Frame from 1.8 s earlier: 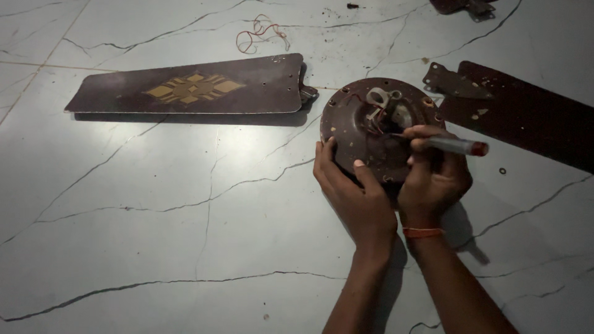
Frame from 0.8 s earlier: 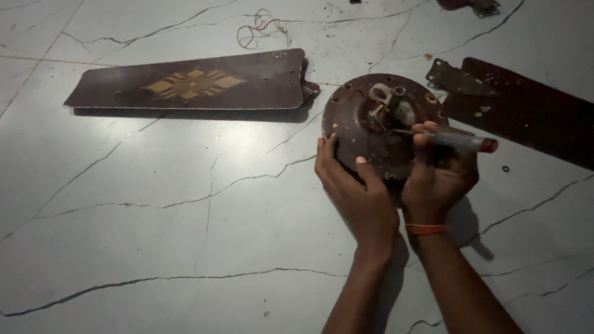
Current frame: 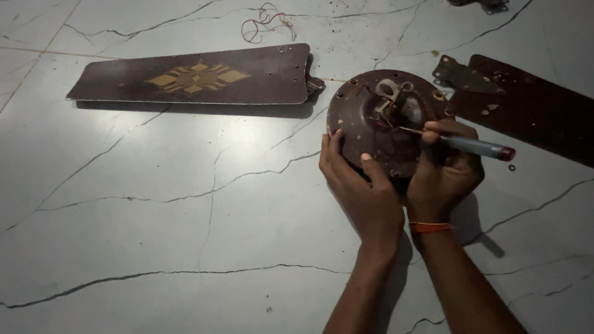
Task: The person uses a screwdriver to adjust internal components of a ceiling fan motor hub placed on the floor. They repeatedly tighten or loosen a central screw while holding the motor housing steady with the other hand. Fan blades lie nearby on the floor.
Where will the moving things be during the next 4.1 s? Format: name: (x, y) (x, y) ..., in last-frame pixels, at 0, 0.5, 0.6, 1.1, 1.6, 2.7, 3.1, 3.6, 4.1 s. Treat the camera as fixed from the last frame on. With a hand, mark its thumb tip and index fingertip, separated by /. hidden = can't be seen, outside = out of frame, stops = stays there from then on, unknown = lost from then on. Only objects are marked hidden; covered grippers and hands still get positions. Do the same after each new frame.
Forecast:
clear tester screwdriver with red cap: (461, 143) (461, 143) (464, 144) (472, 141) (469, 132) (467, 131) (464, 131) stops
right hand: (423, 128)/(429, 130) (432, 130)/(427, 134) (436, 128)/(433, 133) (449, 127)/(446, 121) (437, 127)/(452, 122) (433, 130)/(446, 108) (433, 130)/(438, 109) (432, 128)/(435, 109) (427, 128)/(425, 115)

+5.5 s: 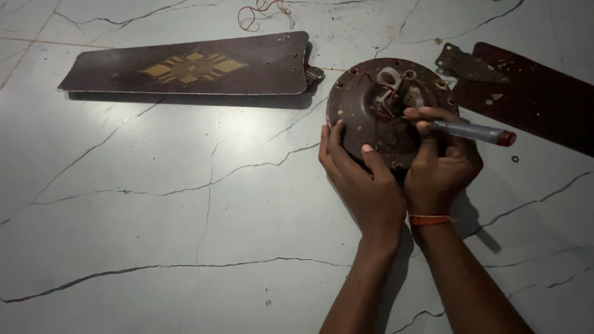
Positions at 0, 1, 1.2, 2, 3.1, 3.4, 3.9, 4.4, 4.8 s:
clear tester screwdriver with red cap: (459, 129) (450, 129) (457, 129) (456, 134) (441, 137) (457, 132) (463, 125) (449, 131) (441, 133)
right hand: (419, 118)/(421, 111) (413, 114)/(414, 113) (417, 117)/(421, 105) (415, 117)/(424, 116) (425, 127)/(420, 119) (416, 115)/(417, 110) (419, 115)/(438, 111) (409, 116)/(429, 120) (403, 120)/(419, 117)

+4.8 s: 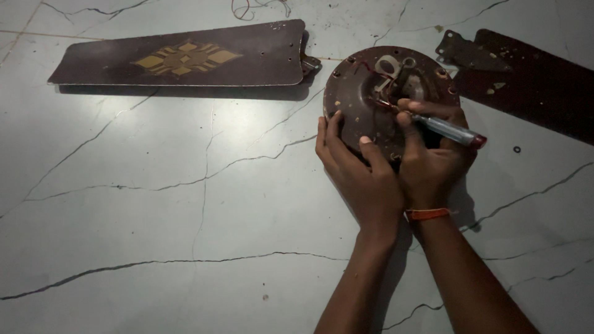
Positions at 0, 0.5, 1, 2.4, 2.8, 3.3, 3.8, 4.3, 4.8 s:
clear tester screwdriver with red cap: (438, 124) (444, 124) (456, 127) (450, 139) (441, 133) (432, 129) (432, 121) (476, 127) (444, 125)
right hand: (399, 112)/(416, 108) (411, 108)/(419, 112) (424, 109)/(429, 111) (438, 120)/(450, 116) (427, 123)/(441, 117) (416, 115)/(429, 119) (415, 106)/(425, 109) (460, 116)/(469, 115) (422, 114)/(436, 115)

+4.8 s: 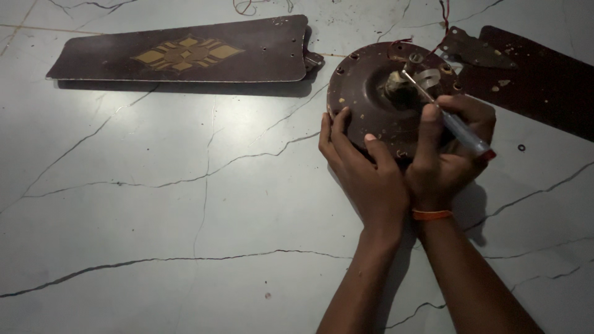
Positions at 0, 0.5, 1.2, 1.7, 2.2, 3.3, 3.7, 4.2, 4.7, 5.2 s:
clear tester screwdriver with red cap: (450, 119) (477, 125) (486, 123) (485, 123) (483, 117) (491, 119) (478, 119) (471, 121) (451, 119) (471, 109)
right hand: (428, 108)/(441, 108) (461, 111)/(470, 109) (469, 109)/(473, 109) (469, 109)/(472, 108) (464, 105)/(468, 107) (474, 106)/(477, 105) (458, 106)/(461, 107) (454, 107)/(463, 109) (428, 102)/(435, 109) (453, 95)/(458, 91)

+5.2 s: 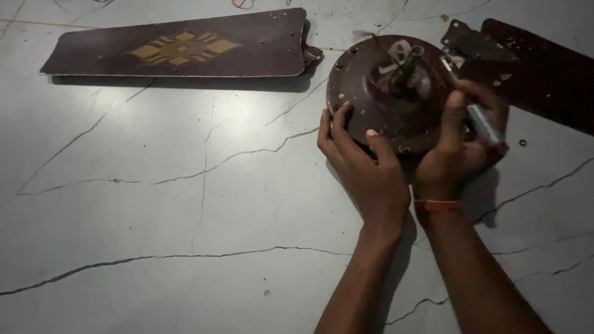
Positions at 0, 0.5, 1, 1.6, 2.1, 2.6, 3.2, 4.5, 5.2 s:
clear tester screwdriver with red cap: (474, 109) (491, 113) (480, 115) (459, 109) (467, 108) (466, 106) (473, 103) (459, 107) (417, 118)
right hand: (456, 94)/(461, 89) (484, 107)/(483, 101) (476, 109)/(479, 101) (453, 103)/(452, 102) (468, 100)/(457, 104) (460, 96)/(456, 94) (458, 96)/(460, 96) (439, 100)/(451, 94) (398, 110)/(408, 107)

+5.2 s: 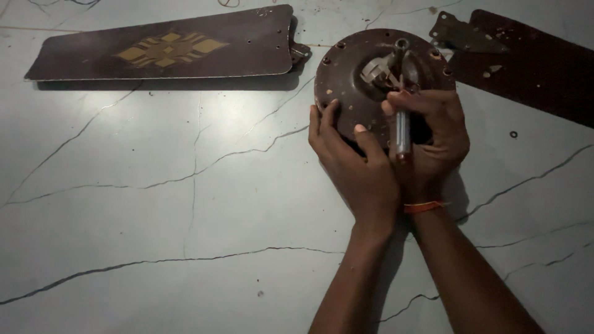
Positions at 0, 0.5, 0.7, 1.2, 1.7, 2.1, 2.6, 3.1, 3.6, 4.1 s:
clear tester screwdriver with red cap: (403, 113) (439, 108) (436, 112) (450, 102) (451, 99) (457, 94) (450, 98) (447, 96) (455, 95) (457, 94)
right hand: (384, 106)/(393, 102) (417, 93)/(425, 86) (422, 97)/(421, 84) (430, 89)/(447, 86) (434, 90)/(442, 91) (440, 90)/(489, 87) (457, 98)/(479, 92) (455, 99)/(476, 92) (463, 91)/(482, 84) (463, 99)/(494, 75)

